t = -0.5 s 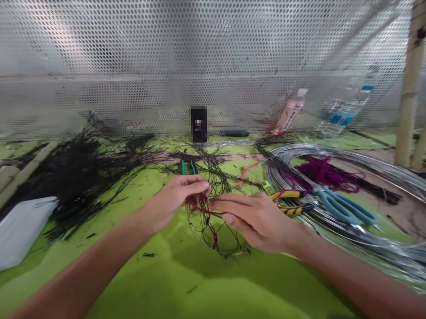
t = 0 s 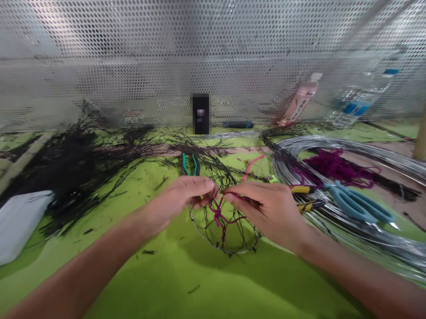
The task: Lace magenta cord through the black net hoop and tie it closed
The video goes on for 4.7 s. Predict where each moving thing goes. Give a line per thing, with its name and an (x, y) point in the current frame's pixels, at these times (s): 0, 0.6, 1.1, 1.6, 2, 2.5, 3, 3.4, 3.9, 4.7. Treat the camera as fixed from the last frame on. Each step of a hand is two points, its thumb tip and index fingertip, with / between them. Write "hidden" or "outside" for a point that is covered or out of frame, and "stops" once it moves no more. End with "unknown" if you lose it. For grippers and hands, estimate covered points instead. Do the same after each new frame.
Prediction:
black net on wire hoop: (222, 214) (227, 214) (230, 217) (238, 217) (232, 217) (234, 218) (242, 225) (240, 221) hidden (236, 209)
magenta cord: (217, 208) (221, 203) (220, 204) (223, 203) (220, 201) (222, 202) (187, 157) (189, 142) (232, 108) (249, 160)
left hand: (218, 184)/(217, 201) (218, 189)/(225, 193) (222, 193)/(224, 192) (222, 188)/(221, 189) (222, 190)/(220, 188) (208, 162)/(212, 168) unknown
right hand: (229, 194)/(225, 197) (223, 188)/(217, 190) (225, 191)/(215, 199) (230, 192)/(215, 194) (227, 192)/(212, 181) (229, 205)/(215, 177) (229, 198)/(213, 179) (233, 177)/(221, 177) (204, 153)/(199, 171) outside/(316, 59)

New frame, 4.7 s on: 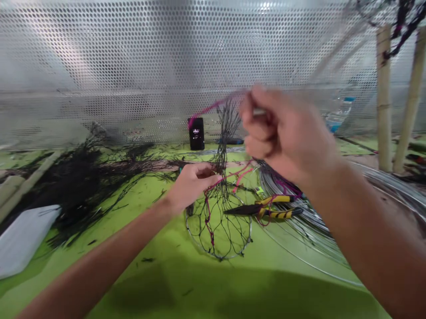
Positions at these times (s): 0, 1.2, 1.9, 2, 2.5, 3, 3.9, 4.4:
magenta cord: (230, 175) (218, 186) (219, 209) (222, 209) (225, 213) (221, 217) (211, 198) (208, 202)
left hand: (224, 177)/(221, 179) (210, 187)/(214, 188) (215, 187)/(213, 183) (216, 185)/(213, 184) (220, 182)/(216, 180) (217, 187)/(213, 193) (214, 174)/(209, 177) (212, 174)/(211, 176)
right hand: (253, 80)/(252, 121) (251, 172)/(239, 179) (252, 183)/(250, 189) (260, 177)/(270, 193) (255, 178)/(247, 175) (237, 185)/(239, 197) (232, 195)/(229, 188) (230, 185)/(229, 182)

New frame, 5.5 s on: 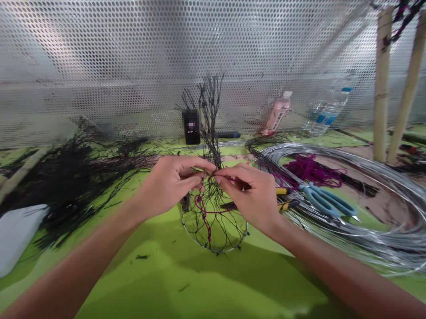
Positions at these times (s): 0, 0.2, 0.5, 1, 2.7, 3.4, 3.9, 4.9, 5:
magenta cord: (202, 200) (201, 201) (202, 201) (202, 203) hidden (203, 220) (224, 200) (210, 192) (211, 195)
right hand: (219, 177)/(213, 178) (218, 177)/(213, 178) (219, 176)/(213, 178) (214, 178)/(211, 174) (188, 166)/(189, 175) (207, 235)/(211, 239) (210, 290)/(192, 287) (235, 178)/(228, 167) (229, 176)/(225, 163)

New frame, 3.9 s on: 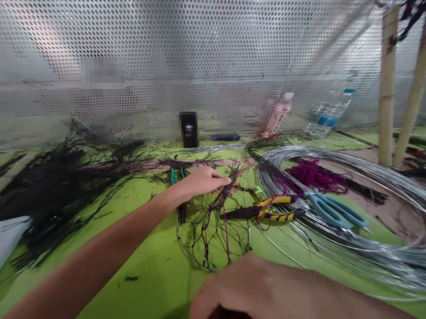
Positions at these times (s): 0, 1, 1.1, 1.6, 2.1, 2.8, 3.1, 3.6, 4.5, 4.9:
black net on wire hoop: (216, 219) (218, 216) (218, 218) (218, 215) (215, 216) (206, 223) (213, 218) (212, 215) (210, 207) (209, 209)
magenta cord: (224, 217) (208, 206) (210, 210) (207, 206) (199, 212) (193, 211) (194, 202) (197, 200) (200, 208) (198, 210)
left hand: (233, 178)/(224, 185) (212, 188)/(215, 194) (218, 194)/(223, 199) (223, 191)/(222, 180) (221, 180)/(214, 167) (212, 173)/(210, 172) (210, 172)/(209, 176) (201, 164)/(206, 165) (204, 164)/(208, 160) (215, 184)/(211, 165)
right hand: outside (236, 190)/(228, 177) (229, 189)/(224, 172) (224, 181)/(218, 181) (221, 181)/(219, 182) (215, 212)/(203, 205) (222, 188)/(210, 177) (215, 208)/(208, 188) (204, 248)/(220, 266) (204, 245)/(216, 253)

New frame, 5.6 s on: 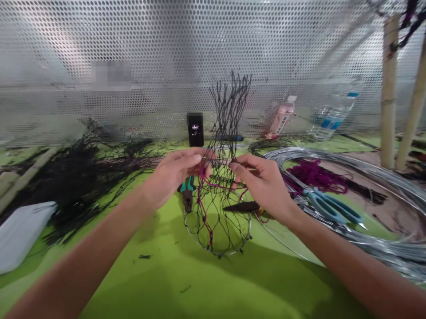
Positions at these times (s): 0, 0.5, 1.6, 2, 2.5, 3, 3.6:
magenta cord: (201, 186) (207, 185) (203, 187) (205, 187) (210, 180) (226, 179) (263, 150)
left hand: (205, 157)/(215, 157) (210, 165)/(219, 155) (215, 173)/(222, 159) (218, 177)/(225, 162) (214, 162)/(214, 157) (207, 156)/(217, 142) (222, 171)/(224, 170)
right hand: (231, 164)/(233, 173) (226, 185)/(222, 179) (228, 173)/(225, 170) (229, 176)/(223, 174) (225, 180)/(219, 166) (221, 165)/(217, 173) (246, 125)/(236, 141)

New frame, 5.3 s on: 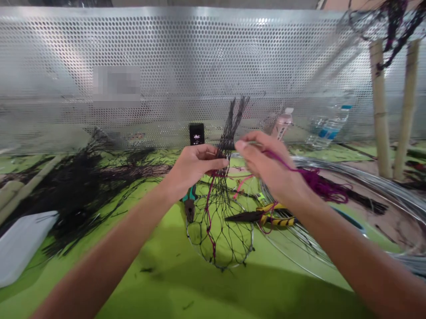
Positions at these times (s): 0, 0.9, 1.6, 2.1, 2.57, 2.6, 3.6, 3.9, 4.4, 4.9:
left hand: (232, 165)/(223, 160) (228, 162)/(217, 160) (220, 158)/(218, 156) (218, 159)/(218, 157) (228, 163)/(223, 164) (228, 163)/(223, 164) (223, 161)/(221, 157) stops
right hand: (236, 145)/(239, 153) (237, 155)/(240, 160) (231, 157)/(232, 159) (236, 157)/(238, 160) (223, 183)/(221, 178) (222, 189)/(218, 186) (235, 165)/(222, 165) (240, 169)/(228, 172) (229, 167)/(233, 169) (240, 174)/(261, 191)

